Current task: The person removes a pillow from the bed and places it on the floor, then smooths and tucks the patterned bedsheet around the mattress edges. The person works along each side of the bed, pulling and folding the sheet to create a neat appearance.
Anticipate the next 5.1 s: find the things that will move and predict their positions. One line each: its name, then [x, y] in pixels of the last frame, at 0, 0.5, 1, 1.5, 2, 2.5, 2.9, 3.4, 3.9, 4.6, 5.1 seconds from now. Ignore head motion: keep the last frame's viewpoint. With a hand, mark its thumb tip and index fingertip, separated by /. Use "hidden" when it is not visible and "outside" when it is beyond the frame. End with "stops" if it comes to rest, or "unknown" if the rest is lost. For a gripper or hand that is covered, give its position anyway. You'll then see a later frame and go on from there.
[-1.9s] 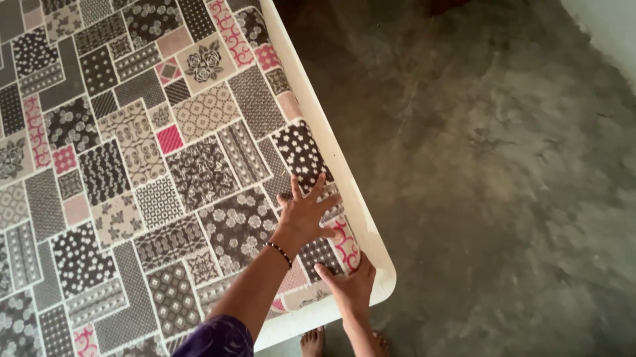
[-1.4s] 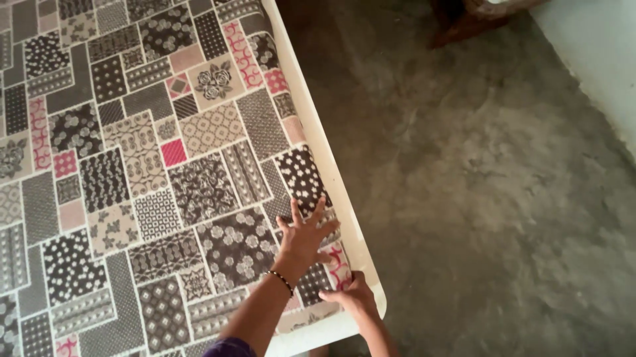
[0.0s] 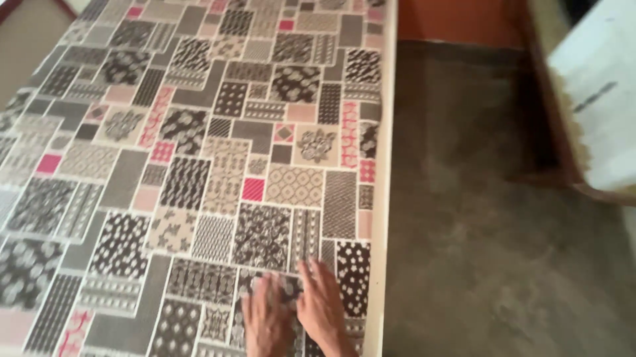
patchwork patterned bedsheet: [204, 169] [105, 185] [56, 195] [126, 137] [91, 160] [44, 284] [45, 253] [31, 234] [31, 206] [61, 209] [53, 199]
left hand: [288, 307]/[275, 279] [223, 272]/[204, 252] [213, 258]/[189, 240] [187, 249]/[177, 232] [166, 215]/[144, 200] [221, 227]/[205, 215] [145, 297]/[113, 298] [152, 292]/[122, 285] [161, 308]/[128, 296] [180, 298]/[175, 293] outside/[125, 348]
right hand: [304, 295]/[304, 263] [217, 260]/[224, 219] [209, 229]/[224, 202] [210, 222]/[216, 190] [176, 213]/[172, 184] [199, 214]/[197, 176] [168, 275]/[138, 260] [157, 285]/[132, 265] [163, 284]/[142, 266] [178, 279]/[173, 278] [174, 314]/[158, 313]

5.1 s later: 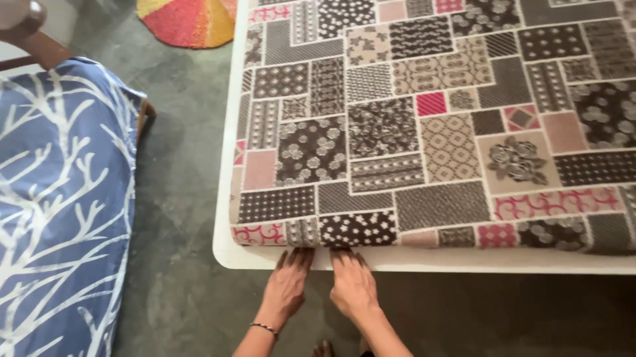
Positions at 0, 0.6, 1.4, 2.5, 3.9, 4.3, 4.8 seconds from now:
patchwork patterned bedsheet: [432, 119] [429, 131] [398, 118] [410, 125] [404, 92] [400, 100] [422, 110]
left hand: [297, 279]/[308, 247] [324, 276]/[324, 273] [310, 287]/[302, 255] [283, 287]/[278, 252] [368, 241]/[366, 218] [335, 231]/[332, 219] [337, 240]/[333, 237]
right hand: [344, 285]/[340, 259] [340, 277]/[343, 272] [334, 274]/[328, 247] [314, 293]/[306, 255] [388, 247]/[384, 216] [344, 238]/[344, 216] [393, 255]/[388, 234]

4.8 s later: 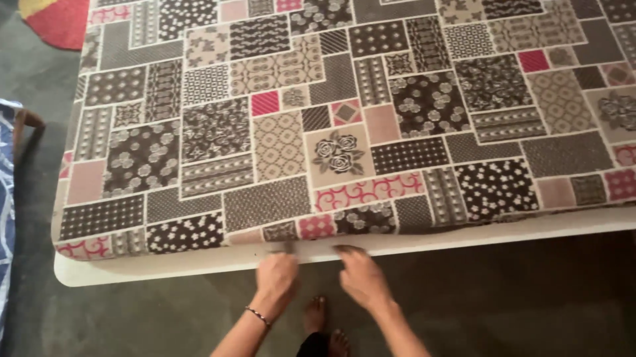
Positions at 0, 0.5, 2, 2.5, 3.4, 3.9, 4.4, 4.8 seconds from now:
patchwork patterned bedsheet: [343, 114] [331, 121] [311, 113] [361, 120] [393, 98] [396, 85] [424, 89] [419, 96]
left hand: [289, 266]/[285, 263] [350, 274]/[347, 241] [327, 262]/[313, 238] [318, 292]/[317, 254] [364, 247]/[364, 224] [359, 228]/[354, 226] [335, 228]/[359, 202] [366, 239]/[366, 208]
right hand: [346, 271]/[337, 249] [392, 262]/[388, 236] [341, 254]/[339, 235] [398, 287]/[389, 262] [396, 240]/[399, 224] [388, 241]/[392, 222] [402, 233]/[410, 209] [398, 235]/[408, 220]

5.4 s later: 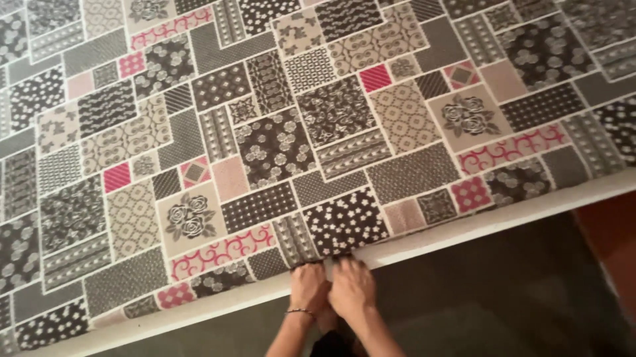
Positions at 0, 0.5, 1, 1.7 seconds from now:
patchwork patterned bedsheet: [293, 134] [303, 136] [318, 133] [338, 92]
left hand: [322, 279]/[322, 277] [322, 293]/[309, 258] [322, 286]/[315, 258] [418, 220]/[403, 194]
right hand: [344, 287]/[345, 269] [336, 269]/[341, 249] [363, 274]/[352, 249] [424, 201]/[422, 186]

